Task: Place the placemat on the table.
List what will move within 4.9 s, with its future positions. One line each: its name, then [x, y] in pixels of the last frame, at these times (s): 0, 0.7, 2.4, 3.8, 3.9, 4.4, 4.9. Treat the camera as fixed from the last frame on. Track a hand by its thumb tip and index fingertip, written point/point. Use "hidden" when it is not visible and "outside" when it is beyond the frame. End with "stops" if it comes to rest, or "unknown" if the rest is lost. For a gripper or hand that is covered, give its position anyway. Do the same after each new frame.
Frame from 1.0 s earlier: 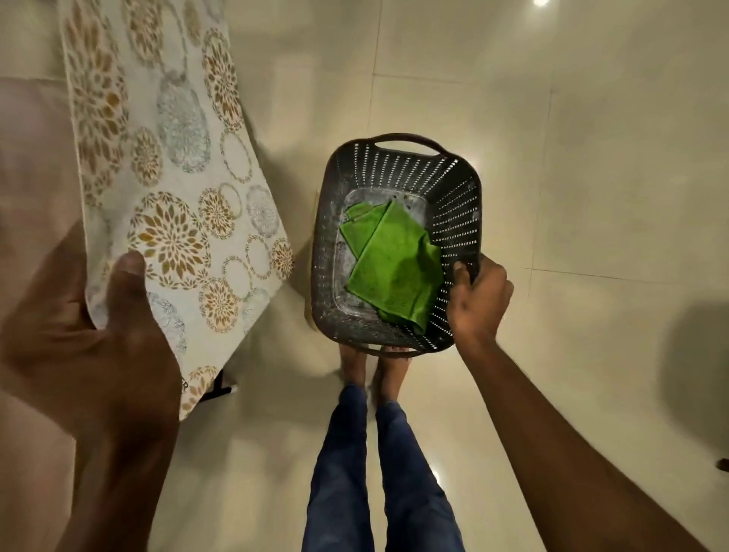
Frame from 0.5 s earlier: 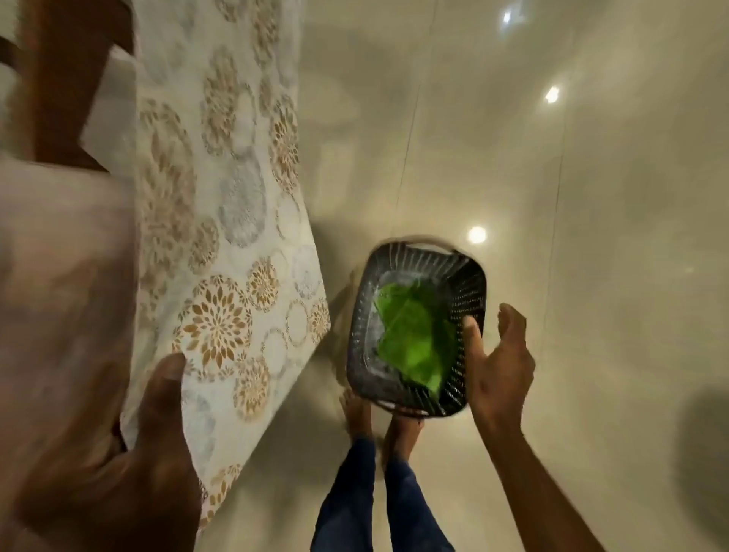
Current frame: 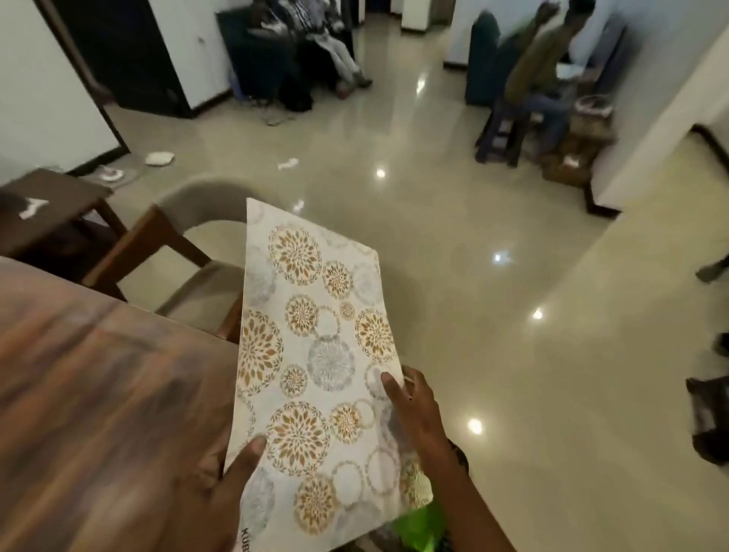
white floral placemat: [322, 381] [219, 421] [63, 539] outside outside outside outside
left hand: [258, 397]/[244, 376] [151, 506]/[138, 493] outside outside outside outside outside
right hand: [379, 369]/[396, 363] [302, 375]/[311, 366] [120, 455]/[122, 452] outside outside outside outside

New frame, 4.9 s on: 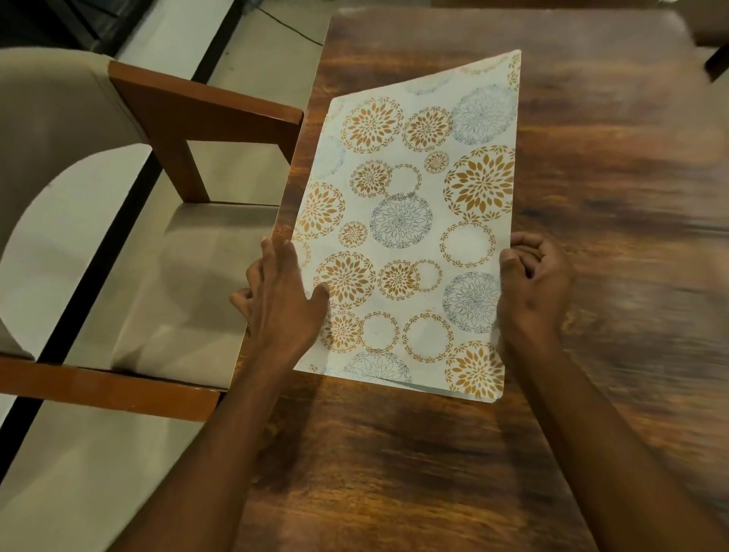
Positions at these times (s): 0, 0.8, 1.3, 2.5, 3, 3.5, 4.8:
white floral placemat: [404, 237] [594, 279] [667, 294] [665, 285] [666, 282] [664, 283] [674, 284]
white floral placemat: hidden [373, 245] [373, 245] [414, 244] [403, 246] stops
left hand: [326, 281]/[288, 241] [446, 278]/[450, 246] [522, 291]/[533, 278] [411, 294]/[393, 236] [404, 290]/[382, 236] stops
right hand: [509, 251]/[506, 241] outside outside [670, 310]/[686, 268] [673, 309]/[680, 268] [672, 307]/[681, 267] [689, 312]/[694, 267]

